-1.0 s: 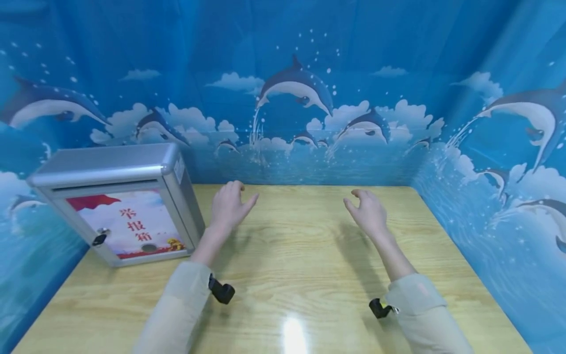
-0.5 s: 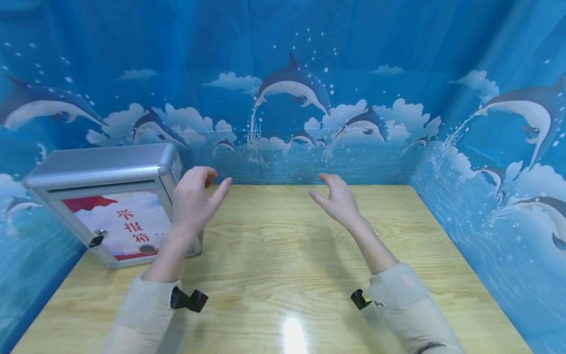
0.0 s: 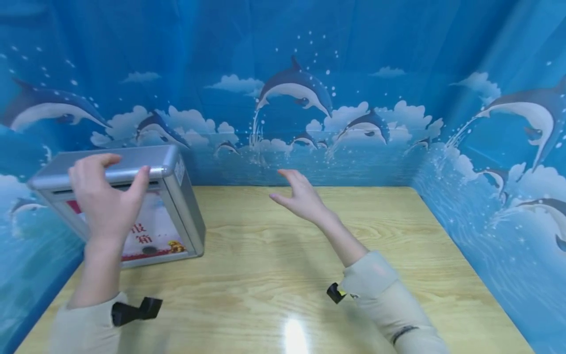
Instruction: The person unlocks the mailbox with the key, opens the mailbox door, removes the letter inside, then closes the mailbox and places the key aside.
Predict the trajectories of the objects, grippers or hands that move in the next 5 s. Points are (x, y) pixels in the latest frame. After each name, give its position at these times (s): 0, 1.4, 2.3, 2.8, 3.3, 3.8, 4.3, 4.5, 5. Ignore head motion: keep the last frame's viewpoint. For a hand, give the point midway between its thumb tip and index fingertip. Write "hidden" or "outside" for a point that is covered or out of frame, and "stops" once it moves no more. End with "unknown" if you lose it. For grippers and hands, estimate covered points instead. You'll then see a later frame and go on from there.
silver metal mailbox with hinged door: (126, 208) (125, 208) (125, 208) (125, 209) (125, 209) (124, 198) (147, 174) (166, 170) (216, 166)
black-headed keys: (100, 242) (100, 242) (100, 242) (100, 242) (100, 242) (100, 236) (124, 211) (143, 205) (191, 197)
left hand: (129, 159) (69, 211) (79, 215) (82, 216) (85, 213) (85, 204) (109, 177) (130, 172) (182, 166)
right hand: (273, 182) (199, 199) (177, 200) (178, 199) (177, 202) (178, 193) (205, 172) (221, 167) (264, 166)

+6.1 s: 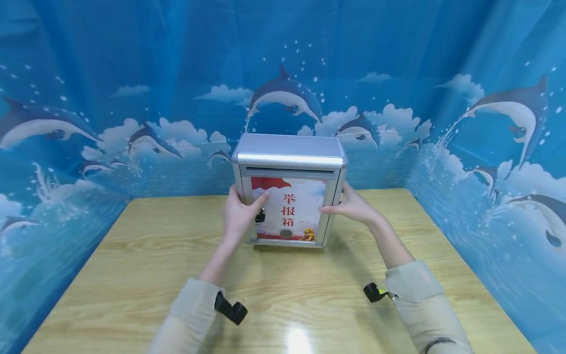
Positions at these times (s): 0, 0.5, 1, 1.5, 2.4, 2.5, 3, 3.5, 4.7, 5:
silver metal mailbox with hinged door: (289, 192) (297, 197) stops
black-headed keys: (260, 216) (270, 221) stops
left hand: (256, 189) (265, 194) (265, 195) (264, 196) (259, 164) (261, 165) (269, 170) stops
right hand: (324, 189) (331, 194) (330, 195) (329, 194) (348, 214) (346, 220) (303, 240) (274, 223) stops

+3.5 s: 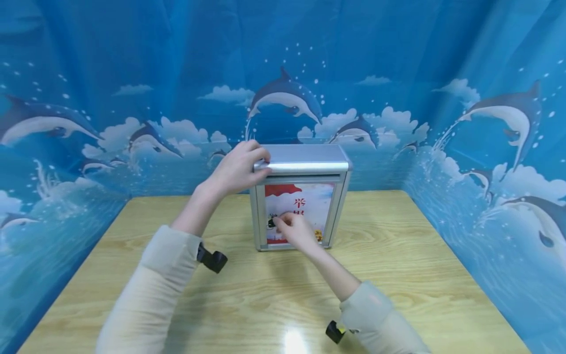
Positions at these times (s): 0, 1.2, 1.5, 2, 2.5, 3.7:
black-headed keys: (272, 222) (274, 222) (273, 222) (271, 222) (276, 227) (314, 265)
right hand: (274, 222) (273, 228) (273, 226) (271, 226) (273, 234) (314, 270)

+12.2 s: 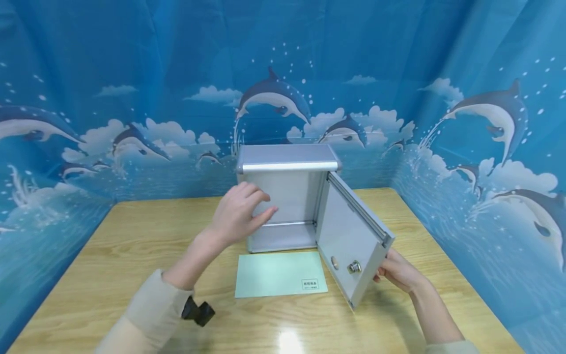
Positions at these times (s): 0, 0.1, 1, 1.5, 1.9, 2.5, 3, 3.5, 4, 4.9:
black-headed keys: hidden hidden hidden (325, 270) (309, 266) (287, 256) (275, 246) (266, 234) (264, 228) (263, 222)
left hand: (273, 207) (268, 200) (258, 169) (259, 168) (259, 167) (259, 168) (258, 168) (258, 168) (260, 172) (256, 169)

